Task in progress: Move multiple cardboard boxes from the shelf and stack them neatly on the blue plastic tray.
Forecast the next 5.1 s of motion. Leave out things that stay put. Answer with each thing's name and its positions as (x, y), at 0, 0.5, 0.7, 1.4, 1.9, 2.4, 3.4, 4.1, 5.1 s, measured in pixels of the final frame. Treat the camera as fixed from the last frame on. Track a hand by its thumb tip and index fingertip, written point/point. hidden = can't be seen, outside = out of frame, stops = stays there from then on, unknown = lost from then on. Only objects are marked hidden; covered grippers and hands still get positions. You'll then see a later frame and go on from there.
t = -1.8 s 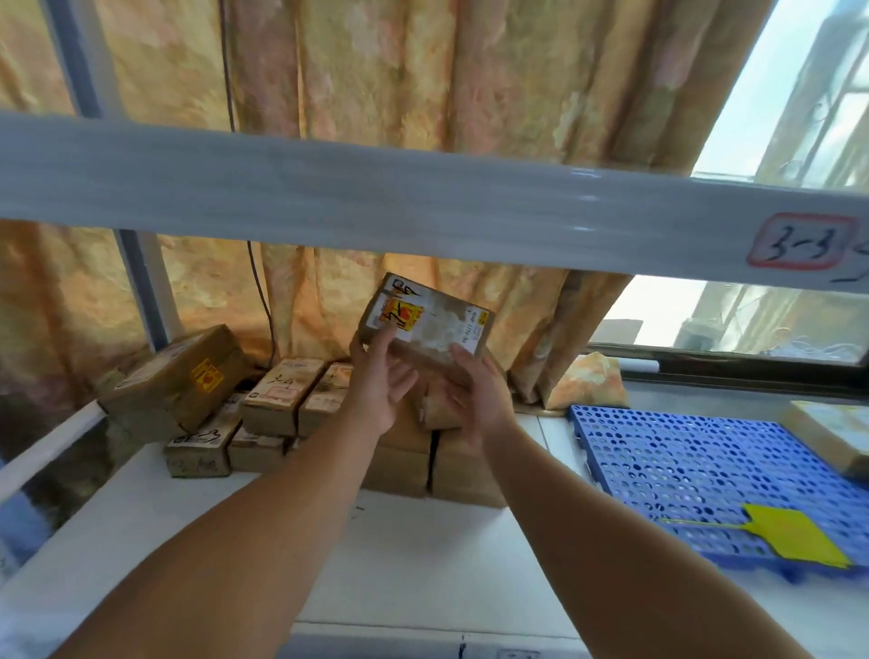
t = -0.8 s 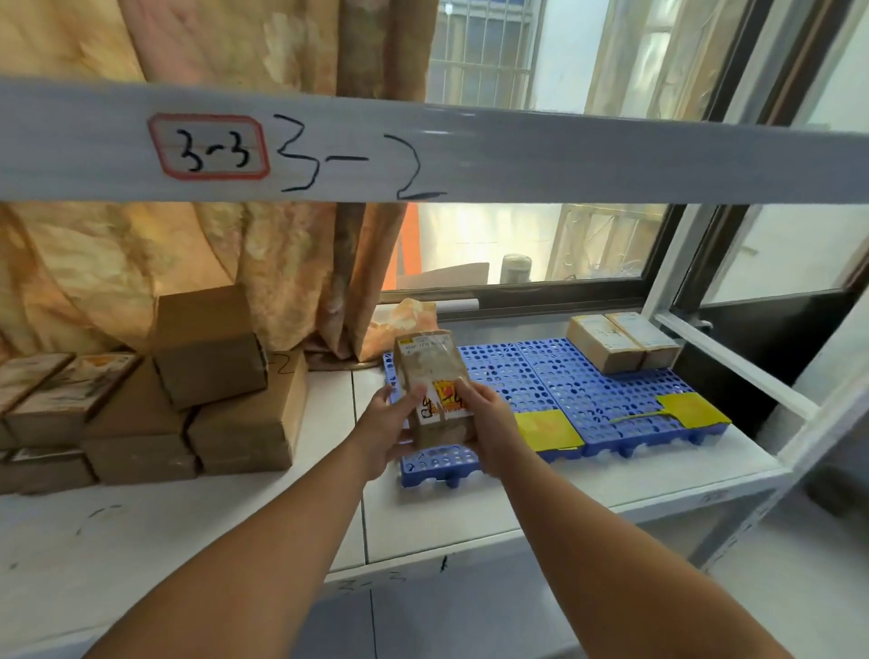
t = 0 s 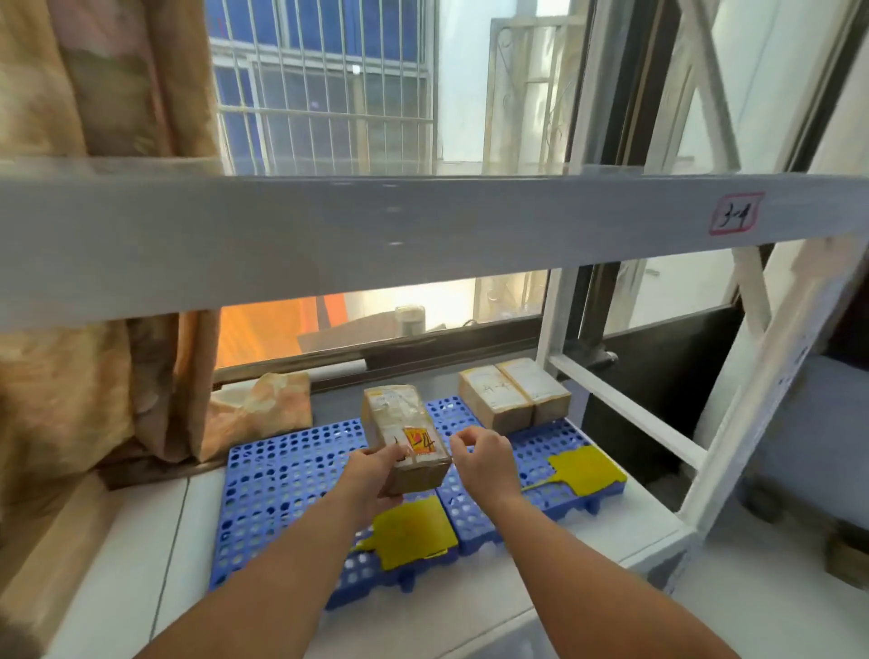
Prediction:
small cardboard box with white label and orange sticker: (405, 435) (450, 423) (453, 417) (456, 405) stops
left hand: (405, 447)/(393, 452) (457, 424)/(439, 436) (454, 418)/(440, 430) (486, 423)/(455, 397) (482, 419)/(461, 397) (476, 445)/(449, 394) outside outside outside
right hand: (452, 435)/(451, 459) (526, 431)/(519, 405) (530, 420)/(522, 391) (531, 410)/(519, 399) (529, 412)/(513, 396) (535, 399)/(514, 382) outside outside outside

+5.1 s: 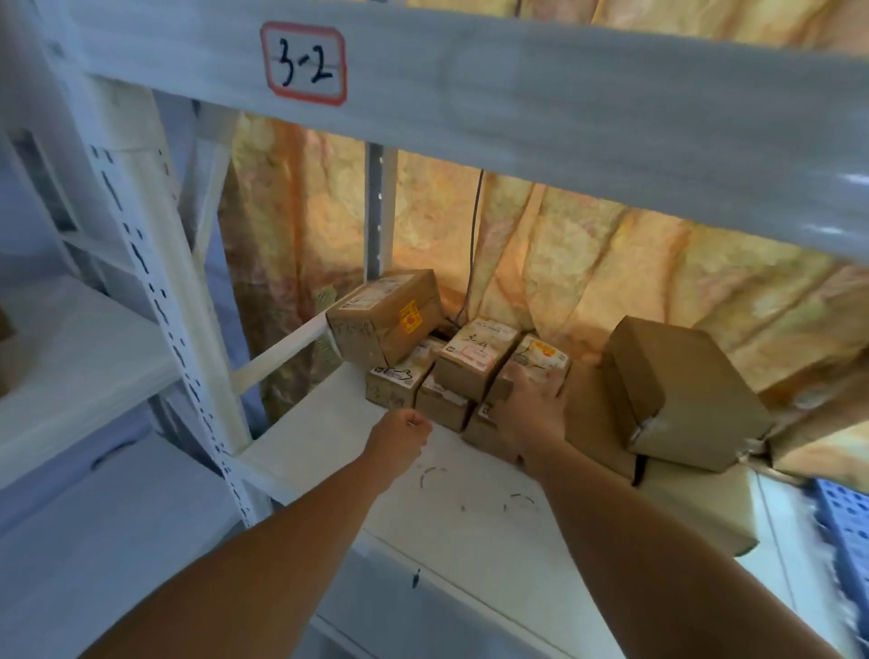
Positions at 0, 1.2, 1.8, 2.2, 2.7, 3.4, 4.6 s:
small labelled cardboard box marked 4-4 with scribbles: (532, 370) (499, 385) (586, 413) outside outside outside outside
left hand: (423, 427)/(434, 432) (480, 403)/(481, 408) (581, 456)/(570, 416) (834, 587)/(813, 590) outside outside outside
right hand: (505, 399)/(509, 363) (463, 424)/(512, 383) (604, 461)/(596, 458) outside outside outside outside

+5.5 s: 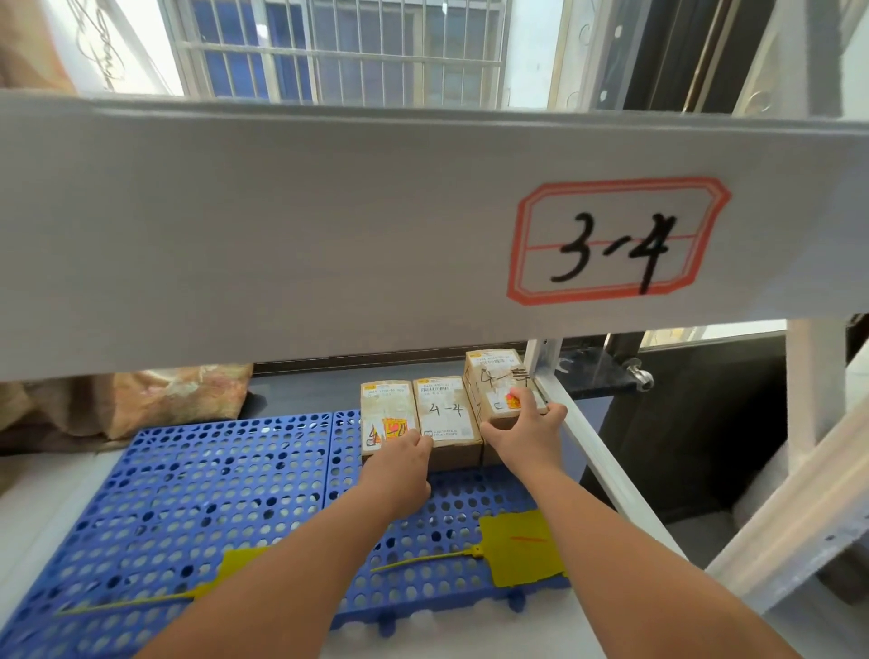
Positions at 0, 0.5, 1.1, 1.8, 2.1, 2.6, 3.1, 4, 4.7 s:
plain brown cardboard box: outside outside outside outside outside outside outside outside (186, 421)
left hand: (424, 473)/(426, 444) (423, 469)/(427, 419) (375, 478)/(378, 433) outside outside outside outside outside (95, 441)/(120, 437)
right hand: (485, 420)/(512, 388) (482, 425)/(510, 384) (441, 442)/(437, 431) outside/(6, 574) outside outside outside outside (179, 430)/(178, 438)

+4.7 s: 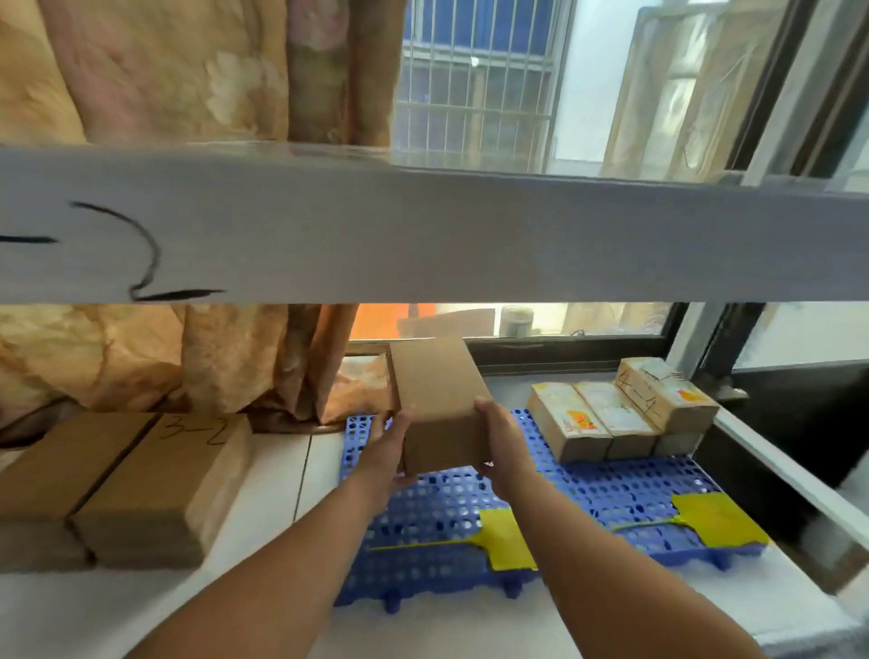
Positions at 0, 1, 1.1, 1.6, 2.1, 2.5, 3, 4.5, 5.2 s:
plain brown cardboard box: (439, 402) (388, 431) (383, 431) (380, 428) (380, 427) (382, 424) (379, 415) (381, 426) (381, 426)
brown cardboard box marked 3-2: (168, 486) (168, 486) (168, 486) (168, 486) (168, 486) (168, 486) (168, 486) (161, 477) (172, 507)
left hand: (414, 407)/(409, 409) (365, 426)/(346, 431) (363, 433)/(344, 439) (344, 431)/(333, 457) (345, 431)/(337, 452) (343, 431)/(329, 441) (349, 459)/(343, 440) (72, 519)/(91, 487) (118, 535)/(122, 539)
right hand: (475, 402)/(471, 409) (414, 437)/(419, 428) (409, 436)/(418, 426) (403, 430)/(420, 421) (407, 431)/(414, 433) (403, 431)/(415, 437) (373, 458)/(368, 449) (147, 504)/(190, 475) (200, 526)/(218, 534)

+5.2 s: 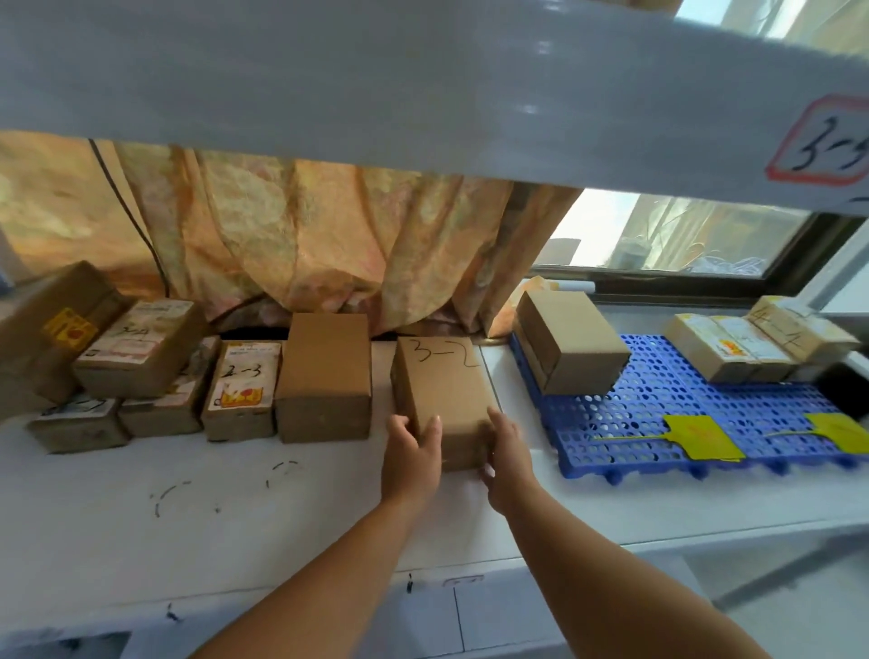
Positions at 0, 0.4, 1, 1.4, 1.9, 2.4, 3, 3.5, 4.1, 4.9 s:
brown cardboard box marked 3-2: (444, 395) (464, 359) (643, 285) (676, 311) (641, 344) (629, 342) (631, 341) (647, 340) stops
left hand: (436, 413)/(417, 417) (466, 363)/(438, 347) (662, 331)/(639, 279) (643, 367)/(615, 325) (604, 364)/(593, 348) (603, 366)/(597, 348) (605, 367)/(596, 355) (603, 356)/(592, 321) (375, 366)/(352, 351) (292, 387)/(290, 392)
right hand: (484, 411)/(484, 419) (517, 378)/(509, 384) (724, 290)/(680, 309) (755, 322)/(721, 330) (704, 337)/(681, 349) (687, 336)/(667, 347) (683, 340)/(666, 329) (630, 331)/(617, 310) (443, 361)/(419, 360) (358, 382)/(374, 385)

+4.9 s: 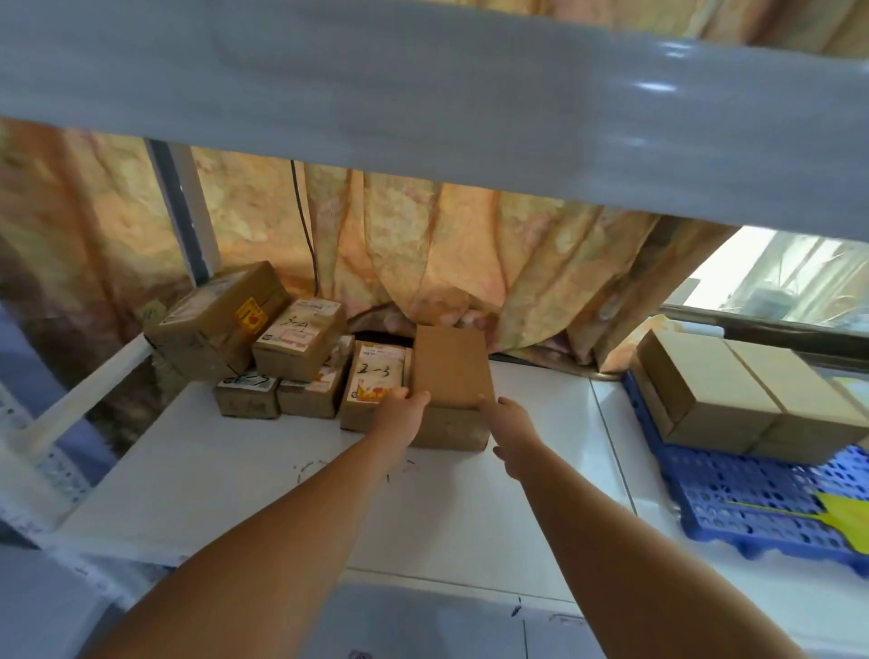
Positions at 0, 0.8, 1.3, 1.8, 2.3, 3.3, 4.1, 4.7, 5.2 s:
plain brown cardboard box: (451, 385) (614, 329) (781, 331) (742, 345) (722, 344) (729, 343) stops
small labelled cardboard box marked 2-3: (373, 385) (373, 385) (373, 385) (373, 385) (373, 385) (373, 385) (376, 385) (409, 401) (429, 422)
left hand: (424, 392)/(416, 396) (600, 347)/(582, 321) (787, 331)/(768, 325) (806, 343)/(716, 333) (743, 339)/(681, 348) (576, 445)/(571, 450) (358, 421)/(357, 404) (379, 402)/(378, 411) (404, 436)/(400, 426)
right hand: (481, 397)/(491, 402) (661, 354)/(655, 353) outside/(823, 340) (822, 339)/(790, 349) (808, 342)/(782, 350) (623, 470)/(609, 467) (397, 458)/(405, 429) (412, 403)/(423, 424) (429, 429)/(446, 446)

